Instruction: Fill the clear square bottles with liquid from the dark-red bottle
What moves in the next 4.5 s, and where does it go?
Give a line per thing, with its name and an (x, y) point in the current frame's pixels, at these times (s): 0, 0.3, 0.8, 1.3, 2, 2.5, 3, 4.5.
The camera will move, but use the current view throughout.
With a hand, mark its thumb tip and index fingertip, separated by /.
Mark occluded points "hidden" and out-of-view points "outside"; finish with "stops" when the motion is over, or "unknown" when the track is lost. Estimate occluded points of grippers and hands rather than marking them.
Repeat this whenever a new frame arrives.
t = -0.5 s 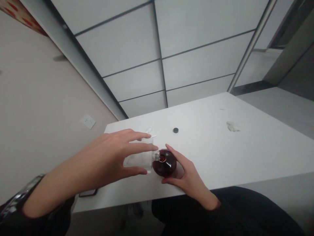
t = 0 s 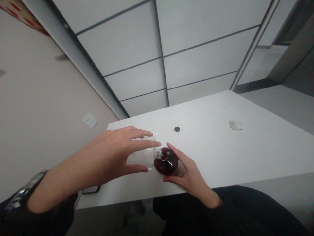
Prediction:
clear square bottle: (142, 156) (143, 154) (145, 154) (146, 154) (147, 153) (148, 153) (149, 154) (157, 153)
left hand: (144, 167)/(160, 146) (143, 168)/(154, 142) (144, 166)/(157, 146) (146, 164)/(158, 147) (150, 164)/(159, 145) (150, 164)/(161, 146) (150, 163)/(163, 149) (150, 161)/(164, 149)

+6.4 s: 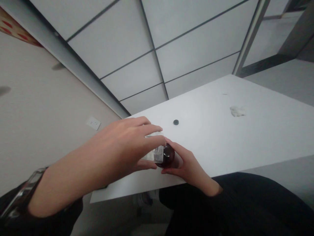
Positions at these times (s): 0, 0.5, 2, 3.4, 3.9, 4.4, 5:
dark-red bottle: (168, 156) (169, 156) (167, 156) (169, 157) (164, 156) (174, 148) (177, 145)
clear square bottle: (155, 150) (158, 149) (150, 146) (158, 147) (137, 144) (147, 136) (151, 150)
left hand: (155, 159)/(164, 148) (157, 159)/(167, 149) (156, 161)/(162, 146) (161, 158)/(167, 149) (144, 154)/(148, 131) (149, 144)/(147, 127) (151, 161)/(150, 139)
right hand: (159, 172)/(162, 138) (159, 173)/(163, 138) (159, 172)/(162, 137) (159, 173)/(161, 138) (160, 172)/(161, 139) (168, 158)/(171, 135) (170, 155)/(175, 131)

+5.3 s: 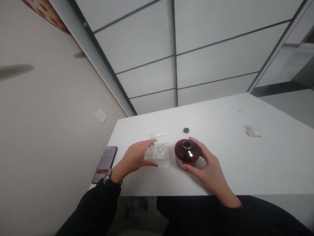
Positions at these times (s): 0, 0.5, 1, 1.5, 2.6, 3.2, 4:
dark-red bottle: (186, 153) (186, 152) (189, 146) (189, 141) (183, 137) (183, 136) (179, 135)
clear square bottle: (158, 153) (159, 145) (163, 142) stops
clear square bottle: (148, 141) (148, 141) (148, 141) (148, 141) (152, 142) (151, 144) (146, 148)
left hand: (156, 165)/(156, 142) (161, 154)/(157, 139) (164, 156)/(158, 126) (156, 150)/(146, 125) (160, 147)/(153, 125) (149, 125)/(152, 122) (149, 151)/(145, 141)
right hand: (181, 162)/(188, 139) (180, 162)/(188, 138) (184, 154)/(196, 136) (186, 149)/(196, 137) (183, 146)/(189, 135) (192, 126)/(192, 123) (180, 142)/(184, 120)

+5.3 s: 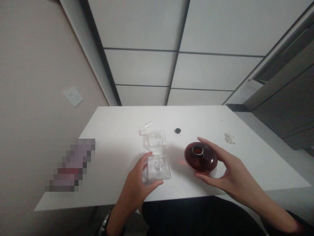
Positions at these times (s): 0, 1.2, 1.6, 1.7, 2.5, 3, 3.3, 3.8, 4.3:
dark-red bottle: (201, 158) (188, 167) (182, 165) stops
clear square bottle: (158, 168) (162, 173) stops
left hand: (156, 179)/(151, 154) (161, 186)/(154, 154) (161, 185)/(154, 152) (162, 186)/(154, 151) (164, 186)/(154, 153) (164, 188)/(154, 155) (163, 187)/(154, 155) stops
right hand: (194, 169)/(197, 140) (190, 173)/(180, 150) (186, 176)/(178, 147) (186, 177)/(177, 149) (194, 169)/(176, 152) (193, 168)/(175, 153) (193, 168)/(174, 153) (196, 169)/(176, 153) (196, 167)/(174, 153)

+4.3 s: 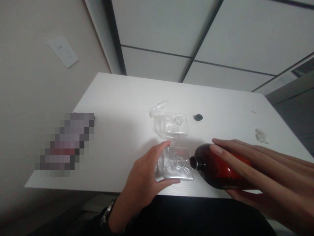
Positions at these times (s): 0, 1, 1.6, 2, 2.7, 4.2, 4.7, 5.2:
dark-red bottle: (222, 167) (222, 166) (224, 167) (226, 167) (230, 167) hidden hidden (228, 166)
right hand: (239, 174)/(216, 153) (242, 175)/(219, 156) (244, 176)/(222, 157) (241, 178)/(220, 158) (249, 184)/(227, 159) unknown

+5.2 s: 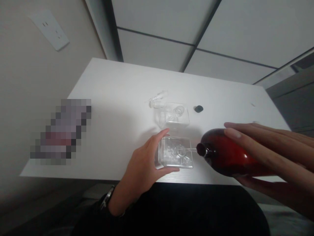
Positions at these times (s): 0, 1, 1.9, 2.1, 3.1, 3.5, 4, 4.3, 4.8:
dark-red bottle: (231, 153) (228, 140) (246, 145) (240, 147) (234, 151) (219, 148) (227, 147) (229, 146) (226, 145)
clear square bottle: (173, 115) (173, 115) (168, 124) (162, 138) (180, 144) stops
clear square bottle: (176, 152) (140, 145) (137, 151) (137, 151) (157, 145) (157, 142) stops
left hand: (176, 169)/(169, 131) (140, 145)/(133, 119) (169, 128)/(167, 109) (159, 144)/(161, 115) (163, 153)/(170, 118) (163, 153)/(169, 114) stops
right hand: (242, 161)/(231, 139) (213, 151)/(244, 122) (231, 153)/(259, 126) (227, 154)/(253, 128) (218, 157)/(252, 130) (204, 158)/(224, 131) (214, 157)/(241, 131) (218, 153)/(240, 130) (220, 151)/(234, 128)

